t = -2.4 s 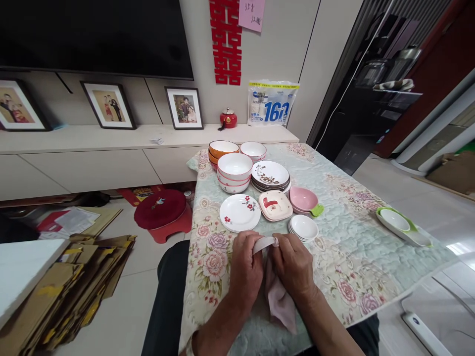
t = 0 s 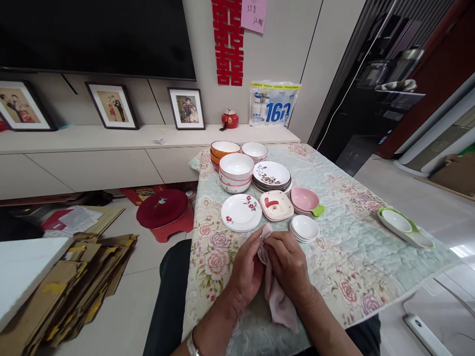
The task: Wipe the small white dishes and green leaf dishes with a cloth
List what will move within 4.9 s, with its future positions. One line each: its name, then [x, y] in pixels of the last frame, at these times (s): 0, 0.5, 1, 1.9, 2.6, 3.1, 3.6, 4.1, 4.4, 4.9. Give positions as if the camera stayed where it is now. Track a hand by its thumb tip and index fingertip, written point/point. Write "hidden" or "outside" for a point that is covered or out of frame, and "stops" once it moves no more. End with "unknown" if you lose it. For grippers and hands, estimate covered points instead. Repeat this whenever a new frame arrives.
pale pink cloth: [278, 295] [277, 295] [274, 297] [281, 283] stops
small white dish: [263, 245] [265, 237] [261, 234] [267, 240] [268, 241] [271, 250] [271, 249] [266, 241] [270, 242] [268, 250]
left hand: [262, 238]/[266, 227] [264, 237]/[265, 222] [254, 231]/[258, 219] [273, 245]/[267, 245] [277, 249]/[269, 248] [283, 257]/[274, 262] [280, 252]/[272, 257] [272, 246]/[269, 245] [273, 247]/[271, 248] [275, 256]/[276, 259]
right hand: [271, 245]/[263, 245] [264, 250]/[258, 243] [263, 254]/[258, 240] [283, 236]/[279, 232] [284, 233]/[276, 234] [283, 238]/[282, 249] [284, 232]/[284, 248] [277, 237]/[278, 246] [286, 232]/[286, 248] [273, 243]/[275, 239]

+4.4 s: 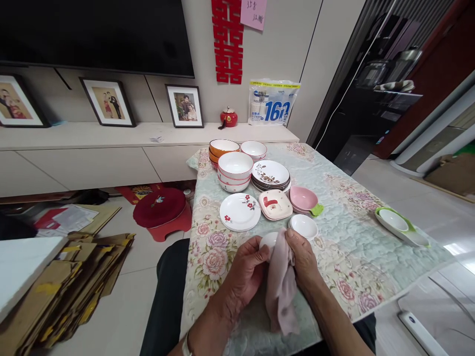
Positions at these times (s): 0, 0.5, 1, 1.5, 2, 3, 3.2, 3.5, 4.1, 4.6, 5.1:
pale pink cloth: [281, 283] [278, 283] [279, 283] [272, 292] [272, 295] [282, 295] [283, 295] [282, 286] [284, 286] [277, 294] [276, 297]
small white dish: [269, 241] [267, 250] [269, 237] [263, 232] [270, 238] [356, 243] [400, 223] [402, 221] [394, 218] stops
left hand: [272, 246]/[270, 248] [274, 256]/[275, 258] [272, 247]/[270, 244] [263, 239]/[263, 231] [275, 246]/[272, 241] [277, 264]/[284, 246] [278, 262]/[284, 245] [277, 260]/[284, 246] [279, 260]/[286, 247] [286, 247]/[287, 256] [281, 243]/[284, 253]
right hand: [285, 232]/[285, 248] [272, 243]/[273, 239] [286, 232]/[281, 242] [276, 239]/[269, 247] [277, 244]/[272, 232] [362, 237]/[352, 240] [415, 229]/[402, 232] [405, 224]/[410, 225] [404, 221]/[402, 226] [346, 213]/[348, 225] [309, 225]/[321, 236]

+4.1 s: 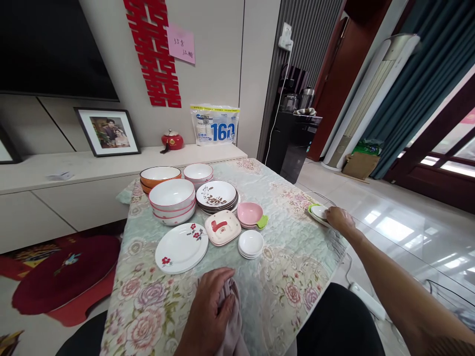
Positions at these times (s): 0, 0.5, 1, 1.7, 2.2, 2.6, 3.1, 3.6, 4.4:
pale pink cloth: [234, 322] [225, 337] [226, 341] [221, 342] [222, 339] [216, 349] [211, 278] [219, 299] [217, 290]
small white dish: [251, 242] [251, 242] [251, 241] [252, 242] [214, 266] [206, 261] [208, 262] stops
left hand: [228, 292]/[235, 273] [233, 273]/[237, 283] [230, 269]/[234, 280] [222, 263]/[228, 263] [201, 248]/[219, 245] [189, 248]/[207, 237] [202, 250]/[218, 241] [198, 250]/[216, 243] [204, 251]/[220, 248]
right hand: [327, 212]/[327, 216] [283, 219]/[287, 229] [257, 240]/[267, 248] [263, 237]/[271, 243] [230, 250]/[243, 265] [228, 316]/[208, 313] [223, 261]/[216, 260] [223, 275]/[209, 279] [227, 265]/[215, 260]

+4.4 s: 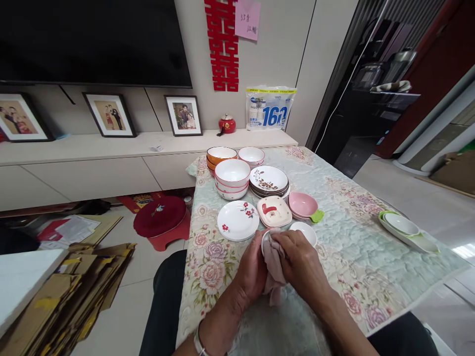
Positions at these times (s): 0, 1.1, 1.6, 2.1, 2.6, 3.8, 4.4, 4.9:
pale pink cloth: [274, 267] [273, 278] [274, 279] [262, 271] [260, 267] [279, 258] [284, 258] [290, 265]
left hand: [263, 228]/[277, 230] [262, 229]/[277, 237] [265, 229]/[282, 238] [262, 232]/[272, 231] [261, 233]/[272, 233] [284, 255]/[277, 250] [293, 268]/[289, 261] [298, 272]/[291, 268]
right hand: [281, 248]/[270, 240] [273, 258]/[264, 253] [271, 255]/[261, 250] [269, 253]/[261, 245] [265, 261]/[259, 236] [285, 246]/[276, 232] [294, 234]/[284, 227] [301, 238]/[289, 235]

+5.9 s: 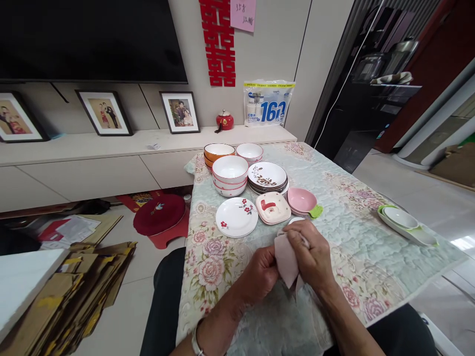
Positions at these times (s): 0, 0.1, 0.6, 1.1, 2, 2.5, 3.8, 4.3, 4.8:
pale pink cloth: [286, 260] [295, 261] [287, 261] [285, 265] [286, 266] [291, 264] [286, 250] [281, 255] [281, 251]
left hand: [296, 271]/[298, 271] [299, 270]/[295, 267] [295, 267]/[295, 268] [290, 270]/[294, 266] [291, 268]/[285, 269] [302, 278]/[290, 270] [285, 249]/[285, 249] [284, 245]/[285, 240] [281, 242]/[284, 236]
right hand: [291, 232]/[283, 232] [299, 226]/[288, 231] [295, 235]/[284, 234] [285, 237]/[280, 244] [286, 238]/[280, 243] [287, 232]/[283, 241] [299, 228]/[286, 221] [283, 231]/[281, 220] [279, 236]/[280, 218]

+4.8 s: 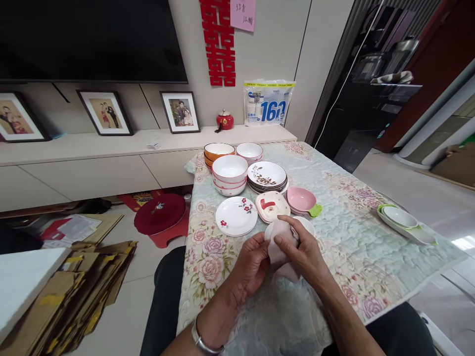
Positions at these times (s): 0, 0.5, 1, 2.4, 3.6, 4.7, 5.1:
pale pink cloth: [280, 249] [286, 251] [282, 262] [273, 262] [272, 275] [270, 279] [275, 283]
small white dish: [270, 232] [272, 232] [270, 234] [267, 244] [272, 235] [266, 236] [268, 234]
left hand: [279, 241]/[283, 234] [275, 239]/[279, 236] [278, 241]/[279, 231] [262, 228]/[278, 236] [265, 232]/[280, 236] [265, 230]/[272, 242] [264, 232]/[277, 234]
right hand: [278, 235]/[279, 217] [286, 233]/[279, 220] [281, 239]/[271, 230] [273, 248]/[267, 244] [271, 248]/[269, 257] [270, 249]/[267, 248] [270, 252]/[265, 255]

